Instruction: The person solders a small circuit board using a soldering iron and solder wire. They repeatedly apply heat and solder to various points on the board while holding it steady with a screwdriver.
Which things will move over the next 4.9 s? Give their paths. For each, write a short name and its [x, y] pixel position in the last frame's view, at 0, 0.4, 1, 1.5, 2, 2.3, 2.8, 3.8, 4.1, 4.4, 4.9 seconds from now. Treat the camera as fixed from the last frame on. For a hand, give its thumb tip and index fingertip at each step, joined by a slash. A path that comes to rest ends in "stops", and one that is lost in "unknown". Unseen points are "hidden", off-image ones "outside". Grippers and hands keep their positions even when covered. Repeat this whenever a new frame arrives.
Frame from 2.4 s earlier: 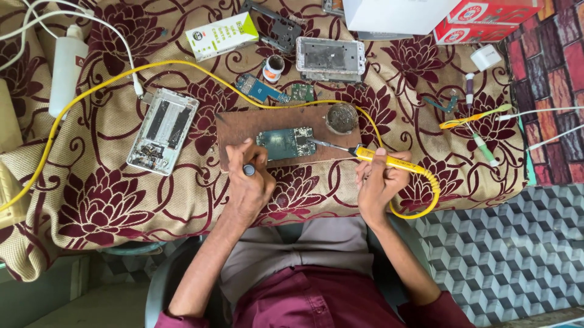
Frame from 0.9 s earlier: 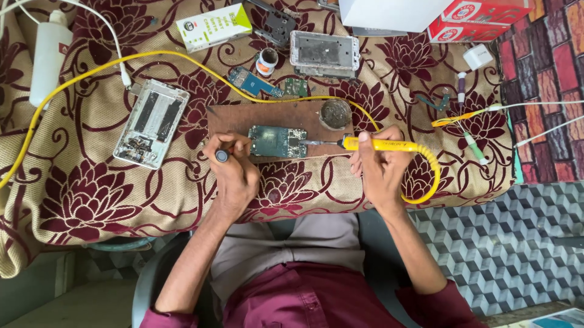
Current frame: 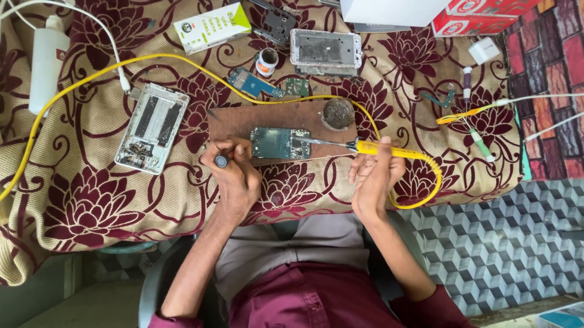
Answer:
yellow soldering iron: [370, 149] [388, 139] [396, 145] [433, 159] [414, 169] [382, 168] [371, 160] [371, 157] [367, 157] [361, 146] [358, 140]
small screwdriver with dark cap: [223, 159] [227, 161] [214, 160] [265, 142] [254, 111] [253, 111] [260, 111] [255, 106] [256, 105] [255, 105] [252, 102]
teal phone circuit board with chips: [281, 143] [280, 146] [282, 163] [300, 156] [300, 160] [302, 156] [302, 148] [300, 151] [296, 152] [293, 152] [290, 150]
left hand: [237, 147]/[229, 146] [237, 150]/[234, 148] [229, 159]/[227, 148] [279, 143]/[279, 142] [266, 113]/[267, 112] [261, 109]/[267, 109] [267, 117]/[272, 113] [265, 108]/[265, 107] [266, 108]/[266, 107] [265, 107]/[265, 107] [262, 105]/[264, 104]
right hand: [386, 139]/[366, 154] [412, 136]/[386, 140] [412, 141]/[401, 152] [462, 152]/[433, 157] [439, 167]/[420, 162] [390, 167]/[384, 161] [375, 159]/[373, 155] [379, 155]/[373, 154] [373, 152]/[369, 155] [362, 134]/[366, 144] [344, 126]/[354, 142]

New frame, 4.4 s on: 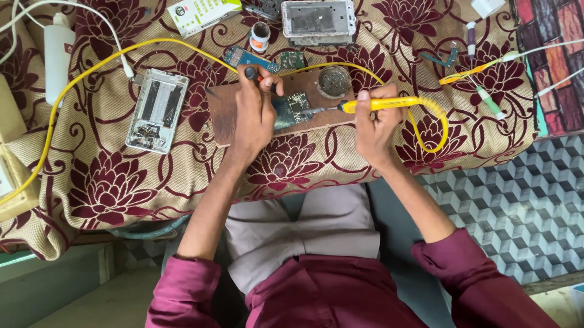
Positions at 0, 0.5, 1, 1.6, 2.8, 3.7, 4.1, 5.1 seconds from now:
yellow soldering iron: [363, 106] [357, 97] [353, 90] [364, 84] [366, 110] [364, 99] [365, 100] [365, 108]
small screwdriver with dark cap: [253, 75] [250, 72] [252, 72] [244, 72] [261, 57] [265, 55] stops
left hand: [263, 76]/[263, 75] [260, 75]/[261, 73] [260, 76]/[259, 72] [247, 67]/[253, 66] [265, 58]/[275, 59] [269, 60]/[278, 60] [272, 56]/[278, 60] [274, 61]/[285, 69]
right hand: [362, 93]/[368, 103] [341, 84]/[353, 99] [343, 80]/[349, 95] [358, 74]/[362, 93] [359, 96]/[362, 115] [353, 89]/[358, 106] [355, 99]/[357, 105] [352, 103]/[360, 113]

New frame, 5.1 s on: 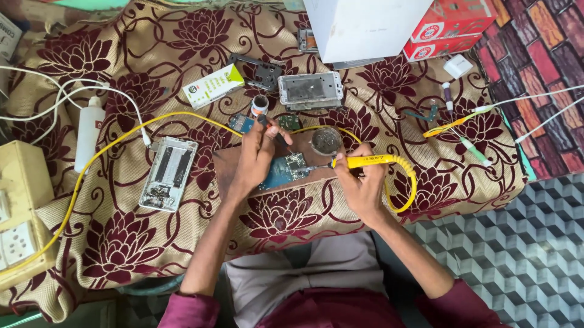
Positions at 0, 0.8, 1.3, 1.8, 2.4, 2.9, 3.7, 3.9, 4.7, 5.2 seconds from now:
yellow soldering iron: [352, 162] [352, 160] [359, 160] [366, 160] [360, 167] [359, 163] [360, 170] [362, 168] [366, 165] [365, 163]
right hand: [341, 158]/[348, 166] [340, 154]/[347, 165] [348, 154]/[350, 163] [364, 154]/[358, 158] [358, 160]/[358, 168] [356, 157]/[356, 165] [360, 162]/[360, 168] [359, 162]/[361, 169] [364, 158]/[363, 163] [362, 156]/[360, 159]

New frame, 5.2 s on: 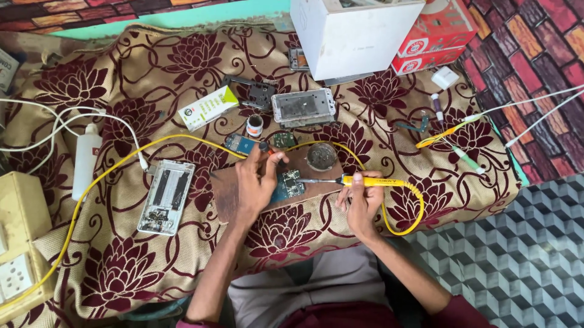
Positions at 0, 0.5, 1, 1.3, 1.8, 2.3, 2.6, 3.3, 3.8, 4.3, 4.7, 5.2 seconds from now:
yellow soldering iron: [360, 181] [357, 187] [350, 167] [348, 154] [348, 181] [358, 177] [357, 179] [354, 177] [348, 166] [361, 177] [358, 178] [354, 176]
right hand: [357, 175]/[355, 178] [351, 180]/[350, 185] [339, 163]/[343, 171] [336, 151]/[337, 157] [339, 178]/[344, 184] [354, 173]/[353, 179] [354, 173]/[353, 182] [347, 171]/[348, 183] [337, 159]/[341, 169] [357, 168]/[357, 173] [354, 171]/[354, 177] [350, 170]/[351, 177]

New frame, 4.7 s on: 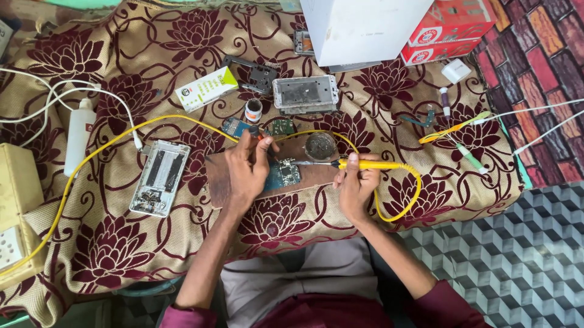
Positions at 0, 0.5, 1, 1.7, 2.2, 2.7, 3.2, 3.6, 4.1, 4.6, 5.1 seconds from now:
yellow soldering iron: [356, 164] [353, 162] [361, 158] [356, 164] [355, 174] [354, 171] [355, 166] [359, 166] [395, 147] [394, 147] [387, 161]
small screwdriver with dark cap: [258, 135] [260, 135] [261, 136] [259, 135] [261, 136] [261, 135] [261, 135] [259, 135] [263, 143] [268, 154] [256, 146]
left hand: [264, 136]/[268, 143] [266, 136]/[269, 144] [267, 138]/[269, 145] [266, 136]/[268, 143] [269, 137]/[269, 143] [271, 136]/[269, 145] [268, 136]/[268, 145] [263, 134]/[269, 141] [268, 147]/[271, 151] [266, 156]/[273, 160] [255, 147]/[268, 152]
right hand: [352, 157]/[353, 162] [349, 156]/[349, 163] [358, 151]/[353, 157] [353, 159]/[354, 164] [353, 168]/[356, 172] [355, 164]/[356, 169] [354, 161]/[354, 165] [358, 164]/[361, 164] [413, 141]/[396, 155] [394, 148]/[392, 143] [391, 157]/[392, 155]

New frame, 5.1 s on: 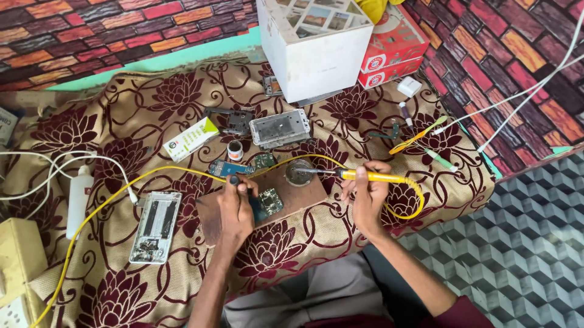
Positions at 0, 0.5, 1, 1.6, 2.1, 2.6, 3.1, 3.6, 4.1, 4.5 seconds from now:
yellow soldering iron: [359, 176] [349, 191] [357, 186] [342, 190] [341, 188] [342, 189] [346, 193] [348, 193] [350, 192] [350, 186]
small screwdriver with dark cap: [236, 181] [239, 168] [227, 174] [228, 179] [241, 181] [225, 181] [213, 172] [228, 169] [224, 178] [229, 174]
teal phone circuit board with chips: [266, 205] [265, 203] [262, 215] [263, 220] [263, 221] [261, 213] [260, 197] [261, 200] [260, 205] [262, 206]
left hand: [235, 183]/[249, 185] [240, 170]/[253, 172] [231, 175]/[244, 176] [229, 180]/[240, 183] [241, 186]/[249, 183] [226, 179]/[238, 176] [211, 170]/[223, 167] [226, 167]/[239, 170] [221, 176]/[233, 177] [230, 174]/[241, 175]
right hand: [361, 171]/[362, 170] [346, 190]/[351, 187] [358, 183]/[361, 182] [341, 189]/[345, 186] [339, 187]/[342, 185] [342, 188]/[346, 185] [346, 192]/[351, 190] [346, 192]/[350, 189] [349, 192]/[353, 190] [348, 182]/[351, 182]

